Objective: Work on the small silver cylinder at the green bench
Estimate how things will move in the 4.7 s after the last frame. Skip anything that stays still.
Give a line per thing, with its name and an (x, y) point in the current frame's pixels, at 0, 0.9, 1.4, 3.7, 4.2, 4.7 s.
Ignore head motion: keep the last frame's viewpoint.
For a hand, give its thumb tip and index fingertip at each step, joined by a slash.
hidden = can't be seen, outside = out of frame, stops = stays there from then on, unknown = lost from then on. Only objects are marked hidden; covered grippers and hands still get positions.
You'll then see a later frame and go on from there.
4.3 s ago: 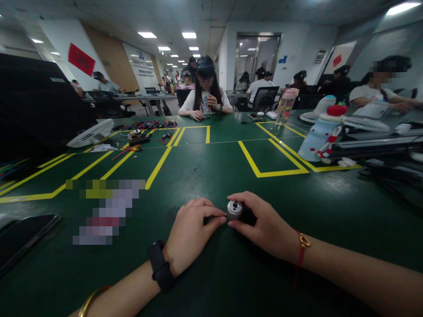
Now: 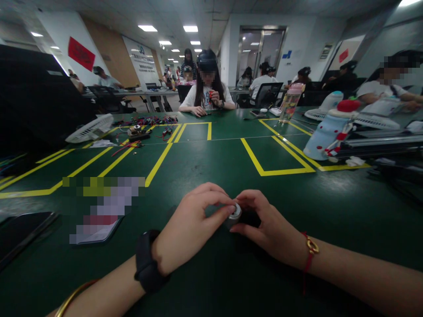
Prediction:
small silver cylinder: (235, 214) (250, 205) (372, 181) (358, 180) (327, 180) (230, 212)
left hand: (232, 207)/(239, 209) (214, 210)/(217, 205) (164, 200)/(167, 202) (166, 207)/(166, 209) (167, 206)/(169, 208) (176, 208)/(179, 206)
right hand: (235, 231)/(236, 201) (252, 213)/(250, 190) (349, 181)/(372, 162) unknown

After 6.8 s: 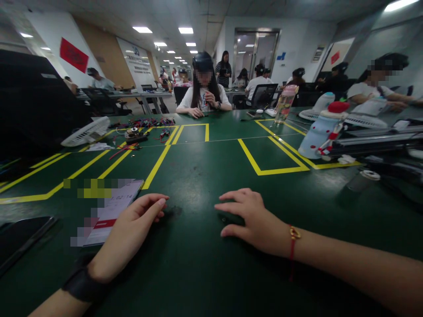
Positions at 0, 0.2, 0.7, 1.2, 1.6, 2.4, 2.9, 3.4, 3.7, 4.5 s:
small silver cylinder: (362, 181) (362, 181) (362, 181) (362, 181) (362, 181) (287, 199) (229, 212) (229, 211) (229, 212) (280, 175)
left hand: (168, 200)/(169, 199) (167, 201)/(169, 199) (167, 203)/(167, 201) (166, 204)/(168, 201) (166, 205)/(167, 201) (167, 207)/(169, 205) (172, 210)/(174, 208) (232, 203)/(236, 204) (232, 202)/(236, 204) (194, 195)/(200, 184)
right hand: (225, 228)/(222, 210) (249, 206)/(245, 205) (267, 247)/(257, 233) (379, 170)/(380, 162) (375, 171)/(375, 163) unknown

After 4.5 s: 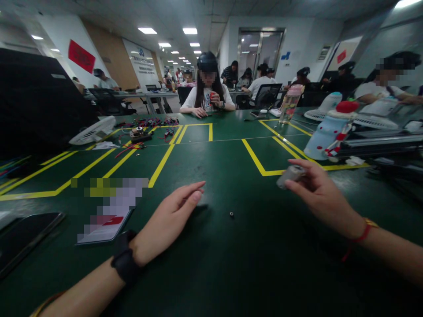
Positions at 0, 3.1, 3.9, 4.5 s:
small silver cylinder: (291, 177) (379, 185) (235, 222) (240, 239)
left hand: (200, 195)/(206, 185) (180, 220)/(182, 194) (235, 227)/(242, 209) (247, 251)/(250, 219)
right hand: (288, 182)/(290, 164) (376, 181)/(387, 177) (235, 211)/(221, 221) (243, 220)/(230, 235)

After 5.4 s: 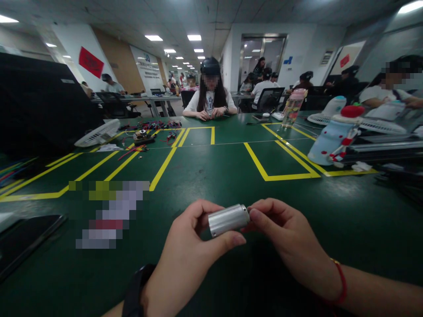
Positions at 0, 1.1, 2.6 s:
small silver cylinder: (228, 220) (242, 233) (380, 190)
left hand: (244, 235)/(226, 218) (237, 218)/(253, 258) (172, 207)/(175, 203)
right hand: (248, 215)/(246, 215) (246, 230)/(242, 209) (364, 192)/(377, 182)

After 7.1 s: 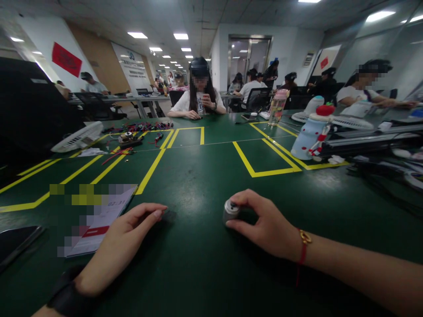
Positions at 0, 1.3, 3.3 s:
small silver cylinder: (231, 211) (234, 208) (355, 180)
left hand: (163, 211)/(165, 208) (227, 217)/(224, 211) (161, 209)/(161, 210)

